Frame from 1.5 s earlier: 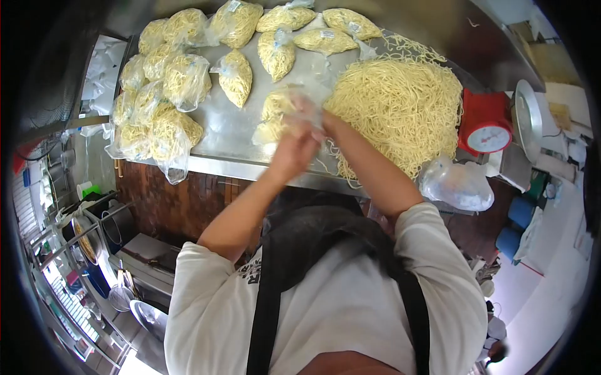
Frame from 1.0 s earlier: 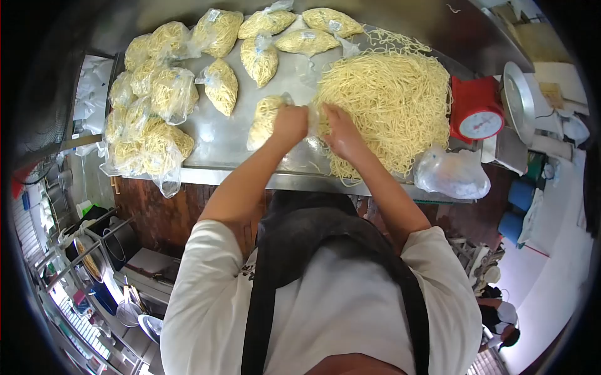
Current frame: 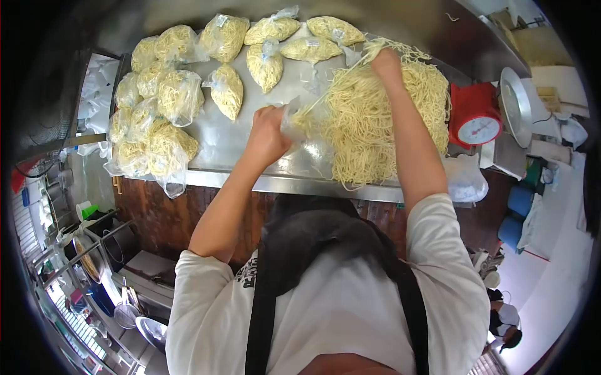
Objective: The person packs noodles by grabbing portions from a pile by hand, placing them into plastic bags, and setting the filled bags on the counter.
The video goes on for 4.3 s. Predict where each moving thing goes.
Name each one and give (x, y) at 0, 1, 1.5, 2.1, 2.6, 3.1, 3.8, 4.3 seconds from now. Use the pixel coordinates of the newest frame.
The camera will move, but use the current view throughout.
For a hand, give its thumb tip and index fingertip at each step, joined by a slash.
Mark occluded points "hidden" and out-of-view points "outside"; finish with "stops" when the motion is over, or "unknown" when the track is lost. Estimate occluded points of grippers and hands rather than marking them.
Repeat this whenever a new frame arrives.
clear plastic bag of noodles: (295, 127) (274, 122) (282, 124) (267, 138) (302, 152) (569, 164) (542, 152) (543, 146)
left hand: (289, 134)/(295, 108) (246, 122)/(251, 116) (276, 137)/(275, 136) (256, 119)/(261, 124) (258, 128)/(258, 127) unknown
right hand: (374, 56)/(376, 55) (298, 139)/(297, 129) (360, 86)/(354, 85) (277, 115)/(272, 89) (352, 141)/(346, 129) unknown

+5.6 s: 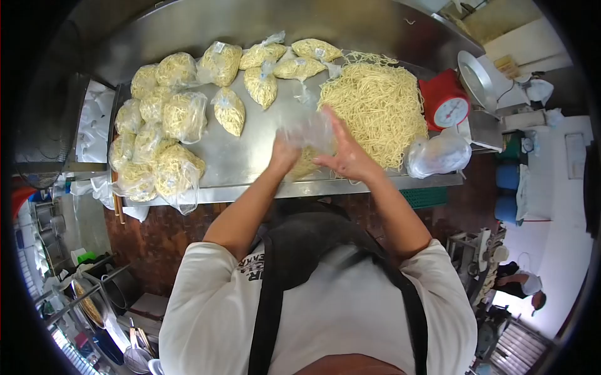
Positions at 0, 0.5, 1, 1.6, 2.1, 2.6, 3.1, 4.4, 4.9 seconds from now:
clear plastic bag of noodles: (305, 148) (312, 118) (314, 139) (302, 159) (307, 139) (300, 161) (308, 150) (286, 61) (286, 61)
clear plastic bag of noodles: hidden hidden hidden hidden hidden hidden hidden (465, 127) (354, 140)
left hand: (305, 128)/(308, 122) (311, 108)/(306, 100) (271, 101)/(264, 103) (307, 159)/(306, 159) (290, 150)/(295, 143) (295, 147)/(292, 131) (312, 162)/(315, 155) (343, 117)/(352, 125) (340, 137)/(344, 131)
right hand: (312, 159)/(319, 118) (311, 131)/(313, 125) (322, 128)/(323, 119) (316, 156)/(314, 155) (299, 149)/(299, 140) (304, 152)/(300, 142) (313, 156)/(317, 151) (488, 146)/(483, 143) (362, 118)/(361, 111)

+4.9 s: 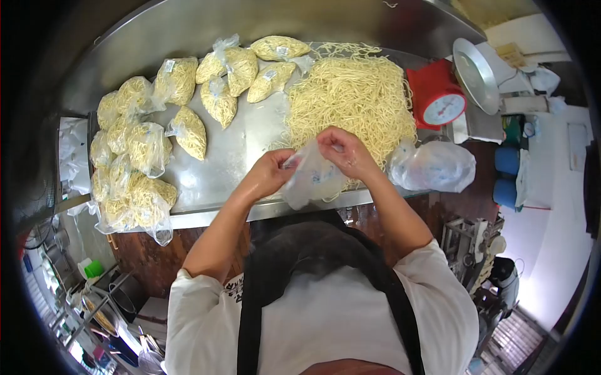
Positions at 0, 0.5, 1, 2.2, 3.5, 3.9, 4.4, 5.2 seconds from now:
clear plastic bag of noodles: (311, 175) (264, 197) (260, 81) (249, 125) (255, 169) (237, 145) (227, 141) (249, 155)
handful of yellow noodles: hidden (317, 80) (406, 56) (251, 123) (257, 147) (243, 147) (226, 145) (245, 150)
left hand: (294, 172)/(300, 163) (228, 175)/(230, 173) (210, 83)/(207, 78) (283, 153)/(279, 150) (248, 161)/(250, 147) (227, 166)/(222, 145) (237, 155)/(238, 154) (253, 160)/(250, 142)
right hand: (320, 149)/(318, 139) (324, 84)/(321, 68) (430, 17)/outside (263, 135)/(258, 124) (328, 87)/(323, 73) (365, 80)/(367, 72) (248, 157)/(247, 148) (264, 159)/(260, 151)

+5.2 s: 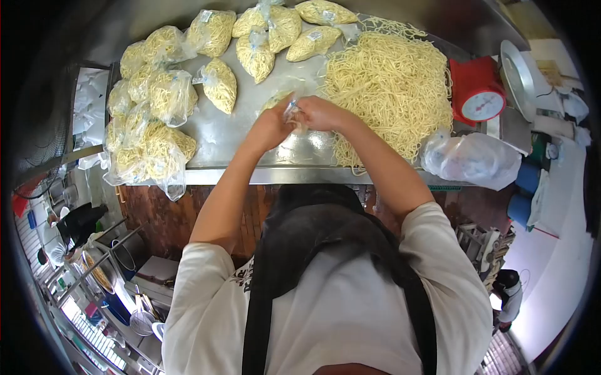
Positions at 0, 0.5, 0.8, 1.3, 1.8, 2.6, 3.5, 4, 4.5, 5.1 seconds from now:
clear plastic bag of noodles: (284, 111) (278, 129) (283, 127) (400, 96) (546, 113) (543, 112) (557, 123) (440, 135) (350, 136) (344, 151)
bundle of empty plastic bags: (471, 159) (471, 159) (471, 159) (471, 159) (471, 159) (468, 172) (463, 165) (529, 148) (529, 131) (532, 132)
handful of yellow noodles: (280, 105) (278, 129) (284, 130) (395, 108) (538, 108) (538, 116) (551, 129) (438, 149) (357, 145) (350, 147)
left hand: (288, 116)/(287, 97) (252, 124)/(255, 114) (255, 112)/(260, 105) (368, 39)/(363, 46) (564, 89)/(559, 88) (564, 80)/(557, 72) unknown
right hand: (300, 117)/(296, 109) (360, 85)/(357, 70) (305, 108)/(301, 92) (460, 94)/(450, 82) (518, 177)/(532, 164) (491, 173)/(499, 166) (487, 172)/(498, 162) (559, 163)/(560, 162) (550, 133)/(558, 135) (441, 172)/(440, 162)

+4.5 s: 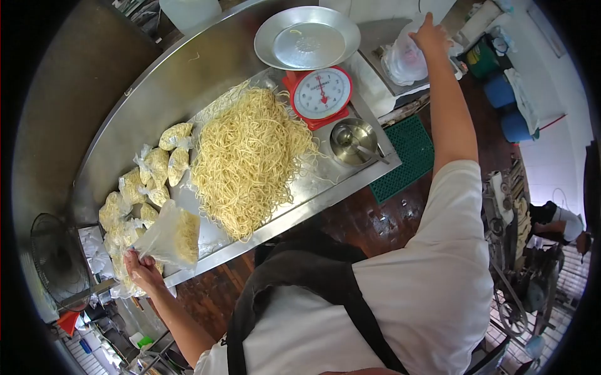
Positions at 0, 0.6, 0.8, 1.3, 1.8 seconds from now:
clear plastic bag of noodles: (175, 235) (207, 236) (207, 238) (191, 254) (177, 255)
handful of yellow noodles: (186, 236) (210, 231) (207, 235) (198, 260) (180, 255)
left hand: (128, 252)/(131, 249) (184, 238)/(177, 244) (179, 230)/(176, 236) (165, 244)/(166, 244) (157, 253)/(157, 250)
right hand: (415, 31)/(427, 20) (267, 212)/(262, 204) (211, 237)/(199, 218) (181, 222)/(180, 220) (183, 241)/(174, 233)

